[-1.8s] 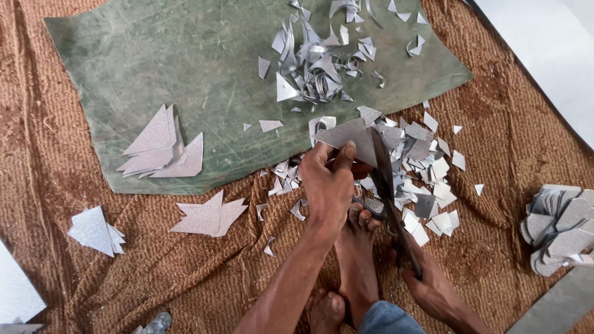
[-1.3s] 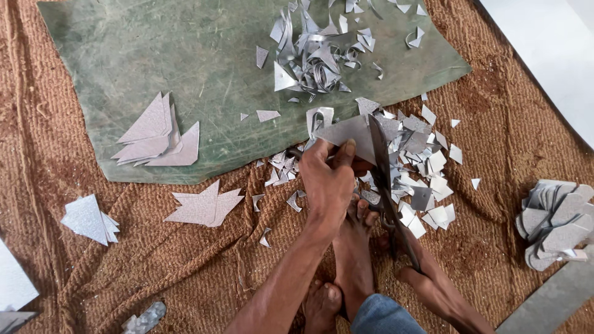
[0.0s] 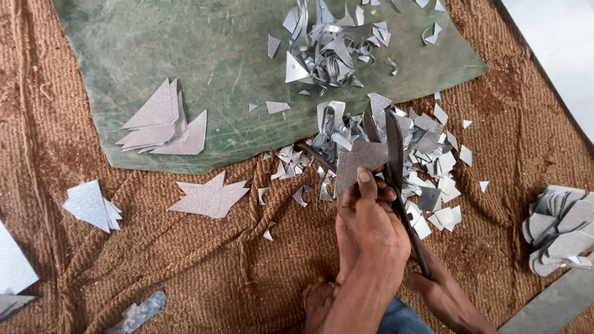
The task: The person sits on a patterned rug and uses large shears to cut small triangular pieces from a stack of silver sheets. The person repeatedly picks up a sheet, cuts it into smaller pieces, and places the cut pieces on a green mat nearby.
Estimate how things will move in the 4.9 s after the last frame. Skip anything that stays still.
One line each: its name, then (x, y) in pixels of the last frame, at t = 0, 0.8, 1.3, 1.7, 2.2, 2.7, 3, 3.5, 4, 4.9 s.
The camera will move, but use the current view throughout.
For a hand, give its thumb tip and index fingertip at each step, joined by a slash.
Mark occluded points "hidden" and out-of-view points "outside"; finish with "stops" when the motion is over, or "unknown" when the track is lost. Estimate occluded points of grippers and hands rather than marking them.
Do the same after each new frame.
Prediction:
triangular silver sheet pieces: (359, 162) (357, 161) (365, 146) (342, 125) (409, 193) (350, 118) (379, 104) (403, 111) (398, 114) (401, 97)
left hand: (358, 176)/(371, 180) (356, 177)/(366, 181) (364, 156)/(360, 157) (345, 142)/(337, 136) (382, 215)/(377, 207) (340, 153)/(338, 152) (361, 139)/(364, 135) (374, 145)/(376, 144) (369, 144)/(368, 147) (385, 142)/(380, 140)
right hand: (408, 284)/(404, 229) (406, 260)/(398, 235) (414, 263)/(404, 223) (420, 235)/(438, 202) (444, 192)/(440, 184) (406, 279)/(421, 240) (404, 249)/(404, 240) (409, 277)/(410, 235) (392, 246)/(388, 234) (404, 273)/(405, 222)

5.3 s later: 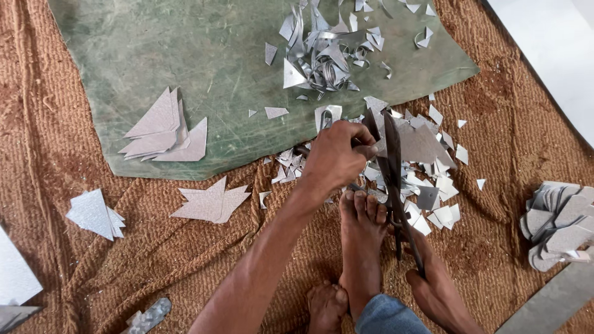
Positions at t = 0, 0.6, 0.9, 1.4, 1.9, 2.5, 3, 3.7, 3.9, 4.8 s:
large dark metal shears: (394, 191) (395, 190) (392, 189) (395, 190) (398, 192) (407, 181) (403, 176) (399, 161) (401, 153) (392, 189)
triangular silver sheet pieces: (415, 145) (415, 146) (416, 148) (415, 151) (364, 101) (173, 52) (166, 60) stops
triangular silver sheet pieces: hidden hidden hidden hidden hidden hidden hidden (234, 167) (241, 185) (333, 215)
left hand: (371, 156)/(372, 153) (372, 149)/(371, 149) (362, 153)/(368, 154) (373, 157)/(371, 159) (350, 145)/(354, 136) (169, 68)/(155, 63) (187, 123)/(162, 95) (229, 180)/(217, 150) (236, 196)/(232, 188) (323, 207)/(314, 185)
right hand: (412, 279)/(407, 223) (398, 257)/(392, 232) (399, 256)/(392, 227) (412, 255)/(398, 223) (419, 270)/(420, 221) (404, 223)/(410, 209) (363, 199)/(363, 187) (362, 175)/(368, 177) (363, 169)/(370, 171) (374, 219)/(366, 212)

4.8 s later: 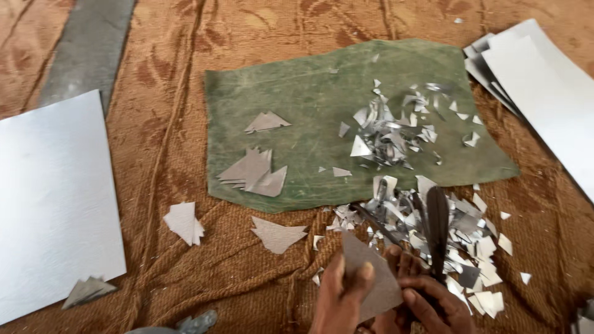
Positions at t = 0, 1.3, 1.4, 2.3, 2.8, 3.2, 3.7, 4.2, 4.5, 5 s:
large dark metal shears: (437, 243) (437, 243) (437, 243) (437, 243) (438, 267) (440, 268) (437, 262) (438, 263) (439, 258) (435, 267)
triangular silver sheet pieces: (371, 276) (408, 282) (409, 283) (401, 230) (415, 204) (420, 211) (419, 213) (421, 213) (419, 215) (439, 214)
left hand: (368, 262)/(359, 242) (403, 296)/(386, 255) (405, 290)/(388, 251) (392, 243)/(384, 202) (399, 213)/(404, 178) (408, 223)/(420, 186) (403, 227)/(423, 187) (414, 232)/(392, 202) (411, 239)/(410, 241) (422, 205)/(410, 204)
right hand: (410, 294)/(403, 286) (428, 315)/(426, 290) (432, 314)/(431, 289) (436, 324)/(469, 297) outside/(448, 312) outside/(444, 313) (432, 328)/(423, 323) (438, 333)/(424, 323) outside/(430, 303) outside/(441, 306)

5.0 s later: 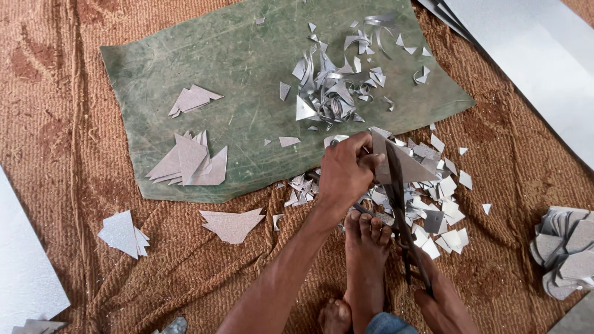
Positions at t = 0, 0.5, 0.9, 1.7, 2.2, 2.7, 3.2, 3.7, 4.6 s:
triangular silver sheet pieces: (399, 162) (401, 164) (404, 165) (407, 170) (382, 167) (327, 183) (400, 199) (375, 189) (369, 152)
left hand: (381, 157)/(370, 158) (382, 158)/(368, 162) (376, 161)/(374, 157) (378, 171)/(383, 154) (373, 183)/(375, 179) (304, 186)/(319, 168) (312, 207)/(326, 202) (359, 187)/(362, 189) (362, 150)/(365, 147)
right hand: (417, 295)/(415, 247) (414, 301)/(413, 247) (414, 276)/(403, 253) (421, 282)/(412, 245) (418, 274)/(413, 245) (428, 252)/(438, 218) (443, 214)/(441, 211) (432, 253)/(448, 239) (423, 298)/(411, 249)

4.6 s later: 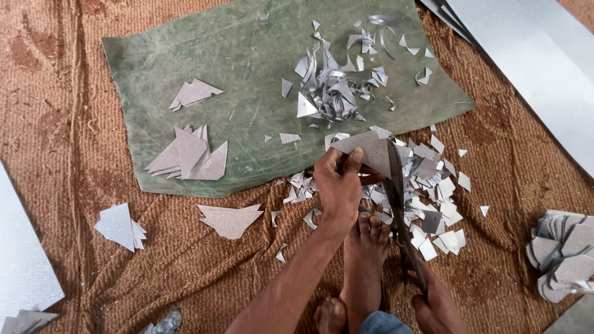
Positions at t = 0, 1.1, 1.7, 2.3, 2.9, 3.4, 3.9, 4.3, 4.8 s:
triangular silver sheet pieces: (369, 151) (369, 150) (365, 181) (363, 183) (365, 187) (341, 123) (405, 209) (399, 228) (399, 260)
left hand: (362, 150)/(365, 146) (363, 154)/(364, 159) (364, 194)/(367, 199) (360, 199)/(366, 202) (365, 203)/(369, 204) (331, 137)/(334, 133) (389, 228)/(378, 209) (368, 253)/(364, 246) (374, 283)/(366, 280)
right hand: (419, 299)/(408, 250) (410, 272)/(396, 259) (412, 303)/(411, 250) (412, 274)/(407, 254) (413, 283)/(408, 245) (415, 297)/(418, 246) (440, 222)/(438, 205) (440, 234)/(426, 220) (436, 259)/(420, 261)

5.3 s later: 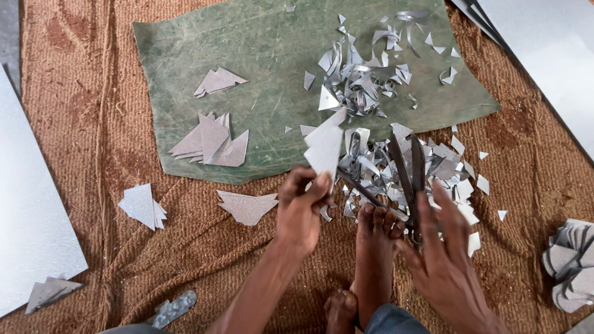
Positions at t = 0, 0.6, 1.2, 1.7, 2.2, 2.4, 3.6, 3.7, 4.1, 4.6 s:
triangular silver sheet pieces: (326, 144) (418, 128) (423, 135) (426, 135) (425, 136) (425, 134) (442, 170) (442, 169) (440, 171) (439, 175)
left hand: (327, 178)/(321, 179) (403, 158)/(399, 156) (399, 170)/(399, 166) (402, 168)/(395, 169) (401, 168)/(395, 168) (403, 167)/(398, 166) (394, 171)/(395, 170) (393, 171)/(396, 169) (385, 179)/(393, 176) (386, 180)/(396, 180)
right hand: (402, 247)/(426, 202) (419, 266)/(420, 255) (418, 292)/(421, 250) (417, 268)/(404, 261) (418, 268)/(404, 262) (419, 266)/(405, 261) (416, 285)/(408, 252) (416, 276)/(405, 255) (414, 279)/(404, 250) (423, 276)/(420, 251)

